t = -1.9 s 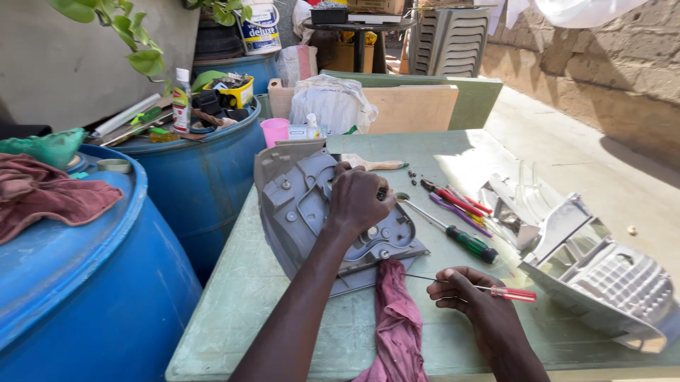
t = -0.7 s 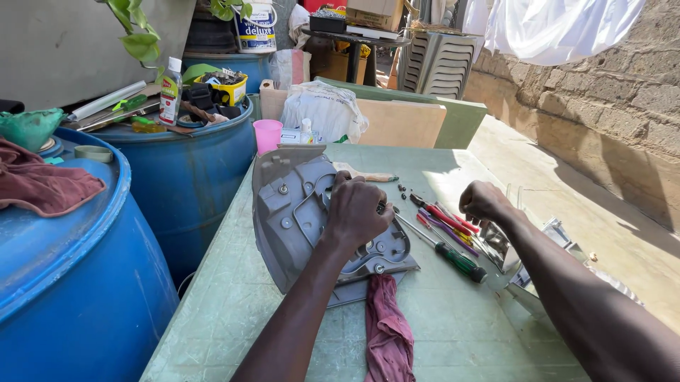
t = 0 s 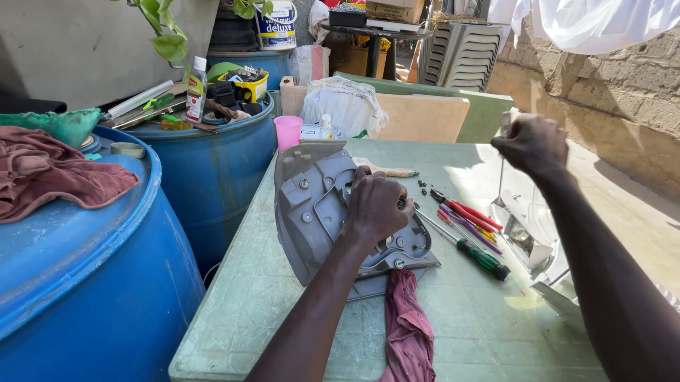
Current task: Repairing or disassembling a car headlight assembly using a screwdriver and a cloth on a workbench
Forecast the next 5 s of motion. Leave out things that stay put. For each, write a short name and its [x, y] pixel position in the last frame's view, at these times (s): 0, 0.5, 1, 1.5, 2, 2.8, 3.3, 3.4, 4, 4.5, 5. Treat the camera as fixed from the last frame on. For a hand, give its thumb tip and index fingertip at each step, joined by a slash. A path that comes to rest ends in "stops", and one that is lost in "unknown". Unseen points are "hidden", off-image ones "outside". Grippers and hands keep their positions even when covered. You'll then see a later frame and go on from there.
clear-handled screwdriver: [506, 143] [491, 293] [486, 294] [485, 300] [458, 299] [461, 266] [445, 291] [434, 292] [459, 271] [447, 287] [456, 279]
right hand: [495, 138]/[509, 145] [491, 291]/[485, 289] [488, 294]/[483, 290] [492, 299]/[484, 296] [457, 303]/[453, 293] [450, 266]/[447, 271] [431, 288]/[428, 284] [419, 291]/[414, 286] [449, 271]/[445, 277] [436, 284]/[429, 288] [446, 273]/[440, 277]

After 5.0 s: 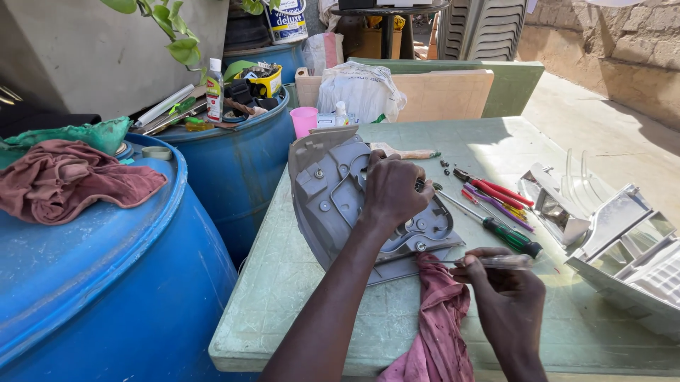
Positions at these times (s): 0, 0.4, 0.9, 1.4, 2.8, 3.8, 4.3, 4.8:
clear-handled screwdriver: [480, 262] [521, 269] [544, 272] [513, 273] [420, 273] [429, 265] [413, 282] [449, 288]
maroon cloth: [439, 320] [442, 323] [443, 323] [438, 321] [419, 330] [422, 331] [424, 346] [425, 335]
right hand: [469, 257]/[463, 261] [520, 259]/[512, 262] [546, 258]/[539, 267] [506, 268]/[500, 267] [404, 268]/[398, 276] [414, 266]/[407, 264] [395, 280]/[383, 275] [432, 279]/[421, 280]

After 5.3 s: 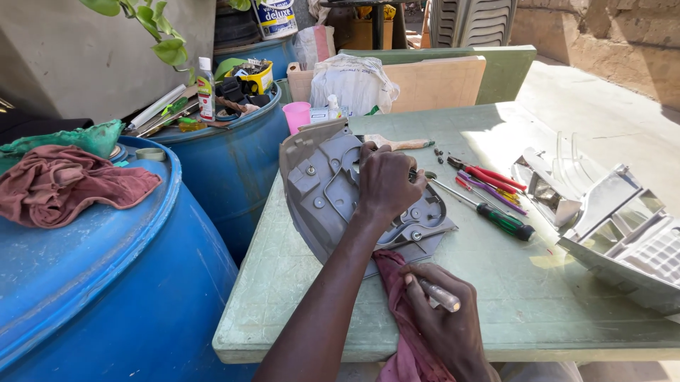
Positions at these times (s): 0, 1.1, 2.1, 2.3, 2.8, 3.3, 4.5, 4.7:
gray plastic headlight housing: [361, 199] [362, 200] [362, 206] [369, 205] [386, 201] stops
clear-handled screwdriver: [427, 288] [436, 290] [440, 280] [444, 283] [458, 304] [433, 304] [418, 324] [420, 321]
maroon cloth: [408, 324] [413, 323] [412, 297] [412, 302] [407, 308] [404, 315] [395, 312] [395, 312]
left hand: [422, 173]/[409, 179] [422, 172]/[410, 178] [314, 188]/[307, 197] [320, 185]/[312, 183] [342, 170]/[336, 172] [342, 169]/[337, 165] [339, 169]/[333, 168] [338, 170]/[334, 170]
right hand: [408, 276]/[398, 275] [418, 281]/[408, 273] [427, 274]/[416, 272] [430, 276]/[419, 274] [443, 296]/[427, 293] [418, 294]/[400, 286] [405, 311]/[397, 319] [406, 312]/[397, 315]

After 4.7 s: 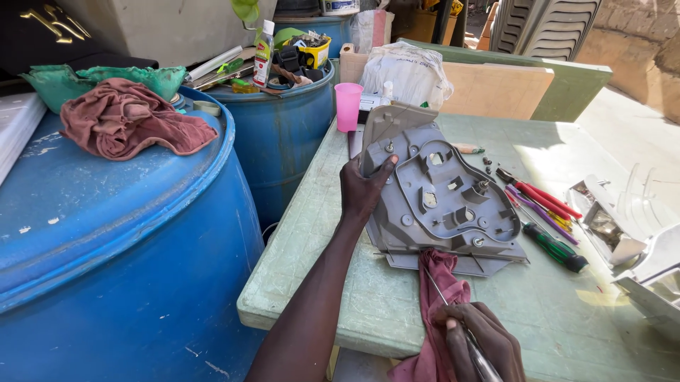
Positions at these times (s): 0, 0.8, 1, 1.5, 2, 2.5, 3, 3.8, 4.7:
gray plastic headlight housing: [438, 195] [436, 194] [437, 195] [437, 195] [435, 196] [436, 197] [437, 196] [440, 197] [452, 199]
clear-handled screwdriver: [464, 332] [454, 325] [464, 319] [483, 322] [463, 323] [464, 320] [474, 313] [462, 319] [462, 298]
left hand: [395, 159]/[388, 158] [394, 159]/[386, 157] [394, 159]/[388, 156] [395, 160]/[388, 157] [394, 160]/[387, 157] [394, 160]/[388, 157] [394, 160]/[388, 159] [395, 162]/[387, 157] [406, 168]/[397, 159]
right hand: [451, 319]/[438, 320] [442, 314]/[431, 324] [450, 306]/[434, 297] [470, 309]/[451, 300] [451, 310]/[437, 307] [450, 303]/[437, 297] [464, 296]/[442, 293] [449, 302]/[431, 301] [439, 283]/[429, 288]

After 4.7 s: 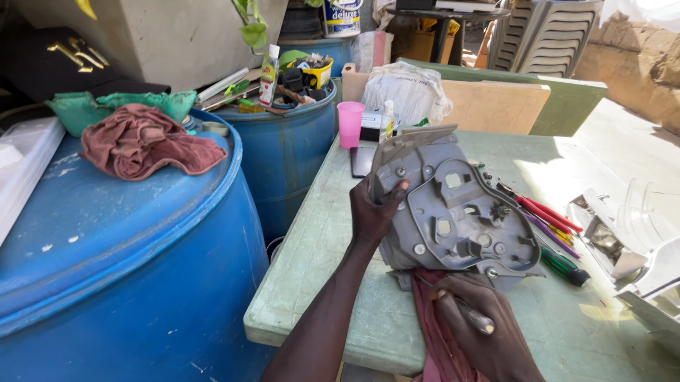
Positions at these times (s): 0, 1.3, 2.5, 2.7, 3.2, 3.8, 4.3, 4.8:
clear-handled screwdriver: [463, 310] [444, 312] [475, 327] [445, 325] [477, 306] [458, 318] [458, 317] [492, 335]
maroon cloth: [438, 331] [432, 339] [443, 333] [435, 341] [444, 327] [436, 329] [435, 330] [455, 338]
right hand: [440, 294]/[431, 300] [423, 296]/[417, 304] [453, 304]/[446, 315] [426, 301]/[426, 316] [453, 288]/[440, 295] [440, 300]/[431, 307] [440, 303]/[430, 305] [463, 310]/[454, 319]

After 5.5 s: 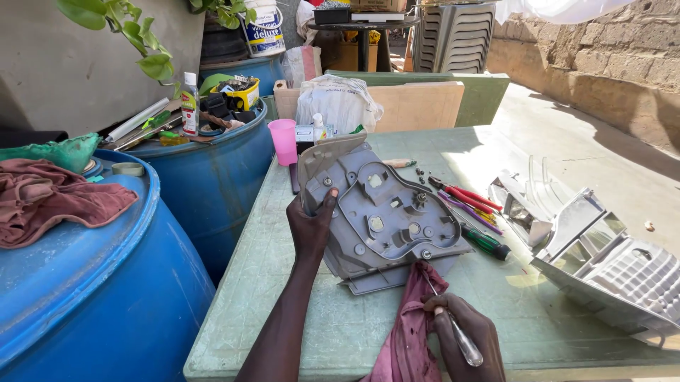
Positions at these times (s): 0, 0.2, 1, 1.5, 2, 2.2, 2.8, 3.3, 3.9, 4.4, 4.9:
gray plastic headlight housing: [379, 214] [381, 214] [381, 213] [353, 215] [341, 183] [329, 154] [382, 187] [400, 203] [441, 211] [421, 201] [434, 208]
clear-handled screwdriver: [454, 324] [460, 313] [464, 312] [506, 314] [498, 311] [488, 314] [497, 318] [465, 330] [445, 318] [428, 310] [426, 314]
maroon cloth: [410, 329] [413, 328] [415, 323] [440, 310] [442, 303] [437, 301] [438, 309] [423, 324] [417, 332] [402, 331] [397, 334]
left hand: [335, 191]/[328, 185] [337, 192]/[329, 184] [335, 190]/[328, 185] [305, 183]/[299, 174] [292, 114]/[297, 106] [320, 60]/[325, 60] [408, 98]/[397, 98] [461, 175]/[449, 159] [492, 210]/[508, 183] [362, 211]/[354, 232] [363, 211]/[368, 220]
right hand: [442, 311]/[425, 313] [445, 298]/[430, 302] [446, 293]/[431, 304] [504, 315]/[484, 317] [501, 318]/[478, 315] [493, 320]/[468, 320] [491, 317]/[463, 318] [452, 317]/[430, 331] [428, 305]/[410, 315] [411, 298]/[394, 311] [411, 304]/[392, 318]

